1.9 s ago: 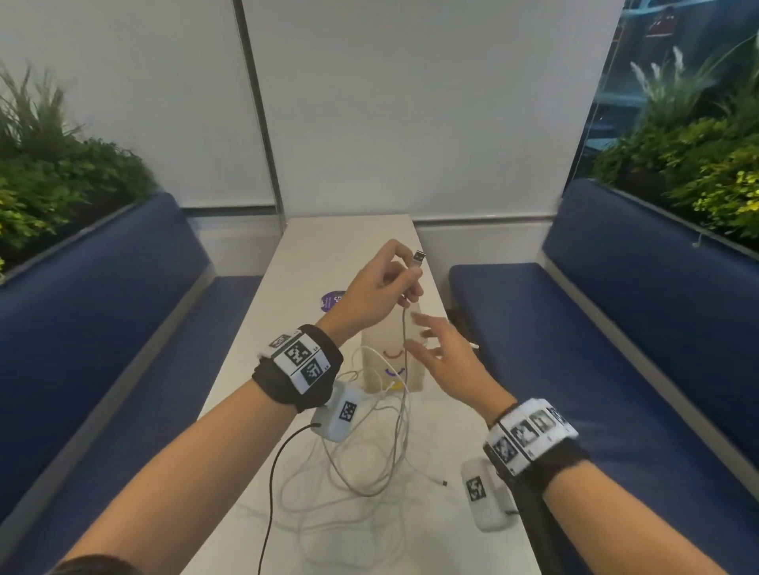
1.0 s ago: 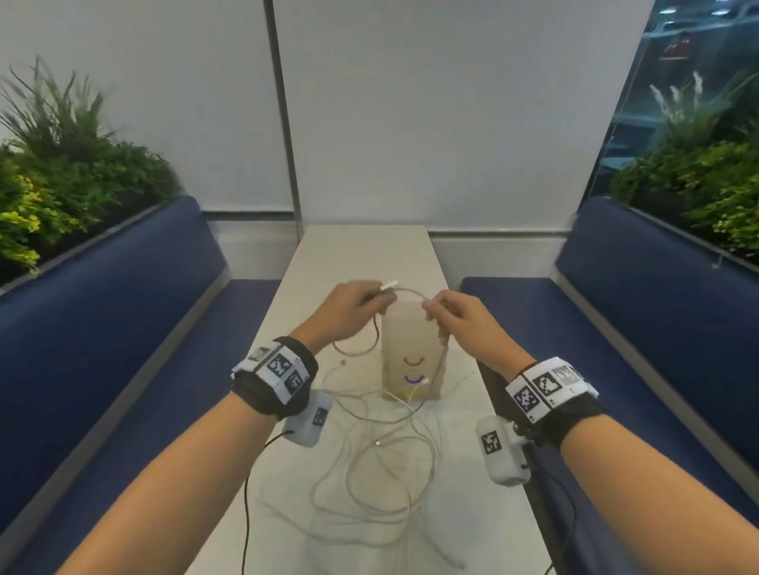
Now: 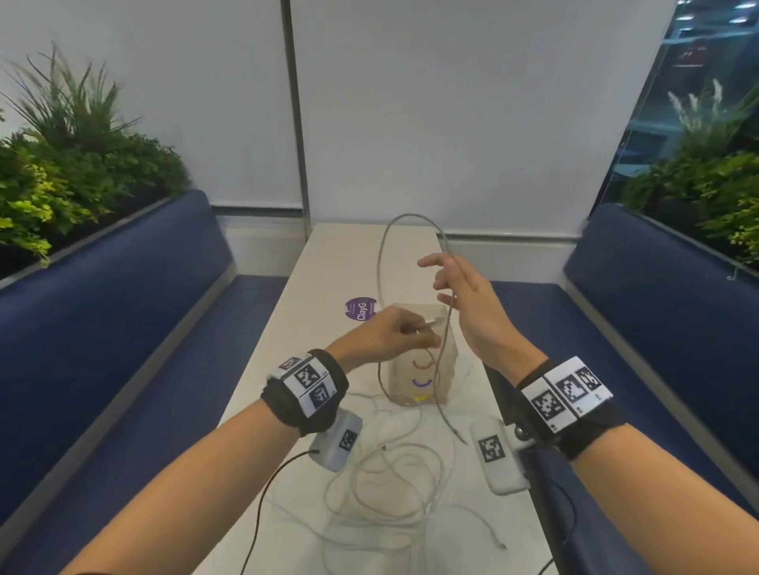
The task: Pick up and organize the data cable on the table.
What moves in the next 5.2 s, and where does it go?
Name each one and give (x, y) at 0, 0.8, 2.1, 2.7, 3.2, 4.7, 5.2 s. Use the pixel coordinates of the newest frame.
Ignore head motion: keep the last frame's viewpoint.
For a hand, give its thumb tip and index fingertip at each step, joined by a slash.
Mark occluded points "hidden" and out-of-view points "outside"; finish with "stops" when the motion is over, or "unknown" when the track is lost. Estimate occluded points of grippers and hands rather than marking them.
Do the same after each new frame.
bunch of white and grey data cables: (403, 433) (386, 461) (400, 436) (378, 431) (385, 452) (397, 446) (387, 469)
left hand: (442, 339)/(420, 349) (341, 294)/(335, 310) (349, 190)/(346, 226) (291, 139)/(312, 185) (395, 382)/(401, 351) (354, 382)/(358, 379) (316, 312)/(321, 314)
right hand: (448, 259)/(422, 266) (464, 375)/(470, 395) (425, 393)/(434, 392) (383, 399)/(387, 442) (393, 354)/(383, 354) (421, 307)/(412, 309) (431, 388)/(418, 411)

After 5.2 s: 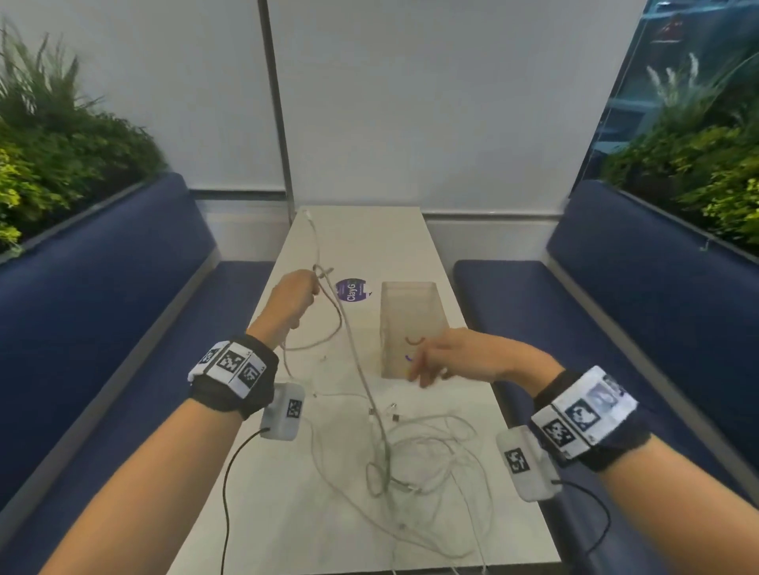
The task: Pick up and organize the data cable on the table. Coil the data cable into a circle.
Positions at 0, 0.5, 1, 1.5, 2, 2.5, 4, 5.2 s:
bunch of white and grey data cables: (385, 439) (374, 448) (389, 454) (382, 423) (373, 425) (370, 413) (339, 452) (342, 454)
left hand: (309, 290)/(314, 292) (316, 303)/(317, 313) (396, 292)/(373, 305) (257, 185)/(270, 220) (368, 274)/(354, 301) (281, 240)/(272, 258) (253, 271)/(266, 279) (283, 286)/(295, 298)
right hand: (426, 358)/(415, 382) (456, 436)/(459, 441) (391, 333)/(394, 341) (405, 358)/(417, 377) (372, 292)/(363, 290) (395, 307)/(400, 333) (420, 428)/(425, 423) (409, 433)/(401, 439)

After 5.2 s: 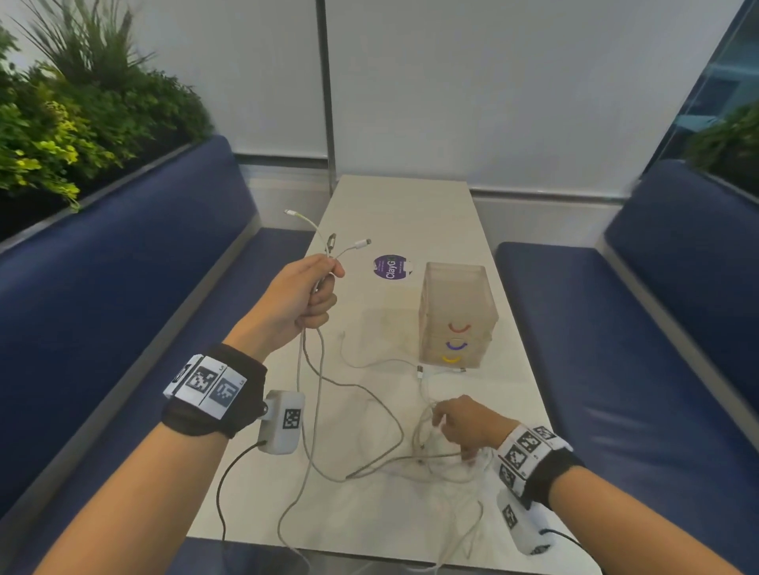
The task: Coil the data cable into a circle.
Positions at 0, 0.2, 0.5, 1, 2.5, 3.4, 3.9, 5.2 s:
bunch of white and grey data cables: (379, 441) (380, 440) (380, 428) (397, 428) (389, 412) (363, 385) (382, 397) (366, 395)
left hand: (330, 263)/(342, 276) (332, 266)/(345, 279) (343, 263)/(337, 281) (385, 238)/(390, 265) (334, 215)/(337, 247) (152, 153)/(185, 177) (341, 239)/(334, 272) (375, 268)/(379, 289)
right hand: (448, 424)/(438, 429) (449, 438)/(447, 435) (452, 363)/(456, 366) (395, 300)/(415, 276) (417, 341)/(431, 358) (497, 383)/(481, 371) (453, 367)/(433, 364) (373, 275)/(369, 281)

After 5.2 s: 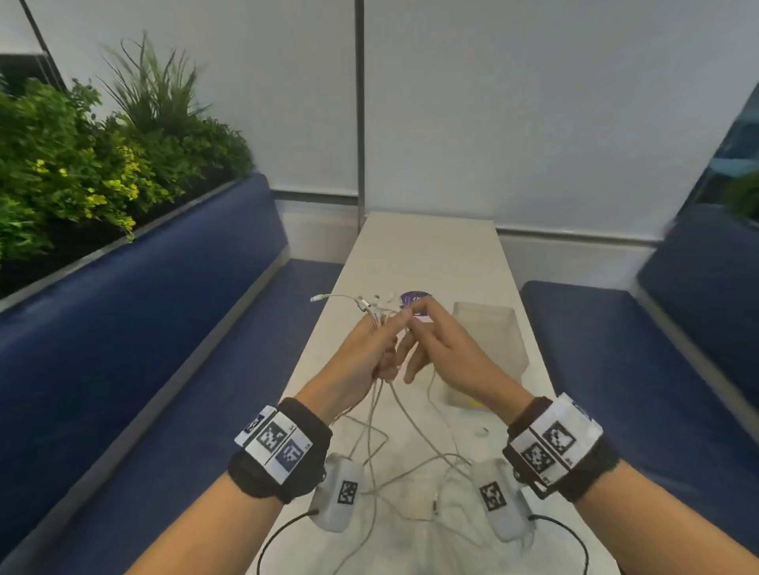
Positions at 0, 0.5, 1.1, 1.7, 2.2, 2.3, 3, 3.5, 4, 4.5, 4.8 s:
bunch of white and grey data cables: (397, 439) (415, 447) (401, 456) (411, 459) (431, 466) (428, 463) (462, 394) (470, 399) (451, 341) (446, 343) (475, 390)
left hand: (410, 310)/(412, 331) (416, 321)/(414, 344) (374, 304)/(381, 318) (414, 305)/(407, 326) (430, 304)/(444, 318) (433, 293)/(442, 318) (428, 299)/(416, 291) (438, 324)/(414, 338) (384, 252)/(369, 283) (352, 263)/(346, 270) (485, 347)/(476, 350)
right hand: (408, 317)/(403, 323) (443, 319)/(446, 324) (502, 336)/(505, 335) (471, 319)/(471, 329) (421, 361)/(448, 307) (408, 382)/(404, 346) (432, 317)/(441, 345) (440, 359)/(446, 364) (444, 378)/(452, 367) (468, 362)/(478, 377) (452, 370)/(441, 369)

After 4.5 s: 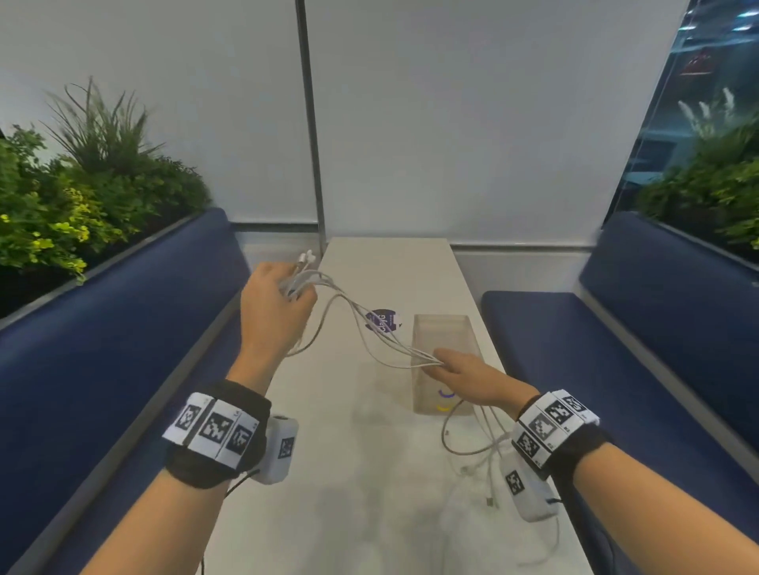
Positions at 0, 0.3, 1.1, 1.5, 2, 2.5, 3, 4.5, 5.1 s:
bunch of white and grey data cables: (403, 350) (432, 389) (425, 339) (380, 315) (378, 346) (367, 359) (323, 314) (315, 332) (401, 426)
left hand: (310, 284)/(306, 291) (435, 349)/(429, 352) (387, 307)/(359, 316) (297, 253)/(288, 270) (346, 287)/(334, 299) (351, 273)/(338, 295) (273, 234)/(278, 256) (306, 232)/(306, 254) (354, 304)/(359, 320)
right hand: (425, 366)/(435, 379) (411, 374)/(402, 376) (425, 359)/(437, 367) (445, 371)/(463, 380) (451, 372)/(425, 355) (368, 379)/(363, 378) (441, 356)/(443, 394) (479, 383)/(481, 390) (478, 415)/(495, 442)

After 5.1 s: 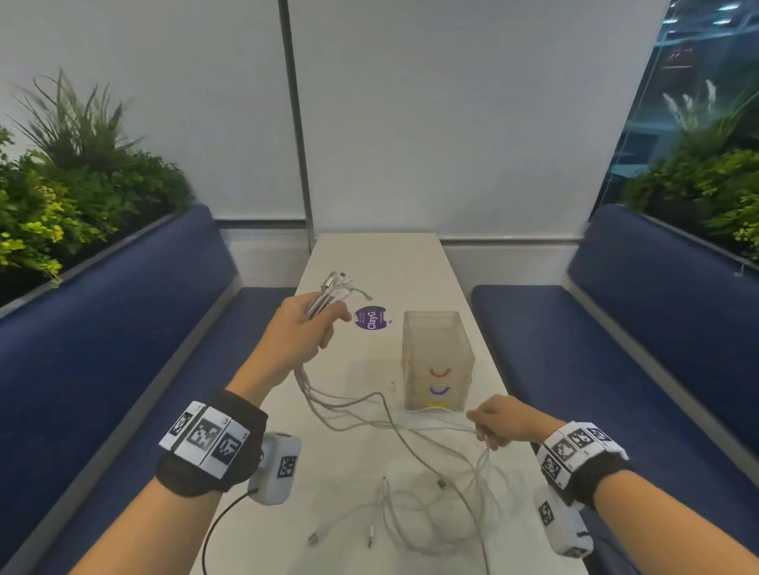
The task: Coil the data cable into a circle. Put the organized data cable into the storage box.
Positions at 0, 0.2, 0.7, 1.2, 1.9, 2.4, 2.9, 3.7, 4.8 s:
bunch of white and grey data cables: (391, 427) (380, 423) (329, 428) (352, 445) (396, 466) (413, 443) (462, 466) (423, 425) (401, 351)
left hand: (341, 304)/(346, 320) (328, 299)/(333, 322) (327, 325)/(324, 348) (339, 343)/(335, 357) (365, 329)/(375, 349) (344, 235)/(351, 260) (465, 399)/(445, 424) (431, 278)/(425, 314) (350, 268)/(347, 277)
right hand: (469, 412)/(486, 439) (460, 393)/(472, 410) (392, 406)/(389, 403) (371, 397)/(381, 397) (370, 364)/(372, 361) (382, 369)/(411, 383) (427, 404)/(435, 402) (379, 402)/(415, 410) (437, 358)/(429, 382)

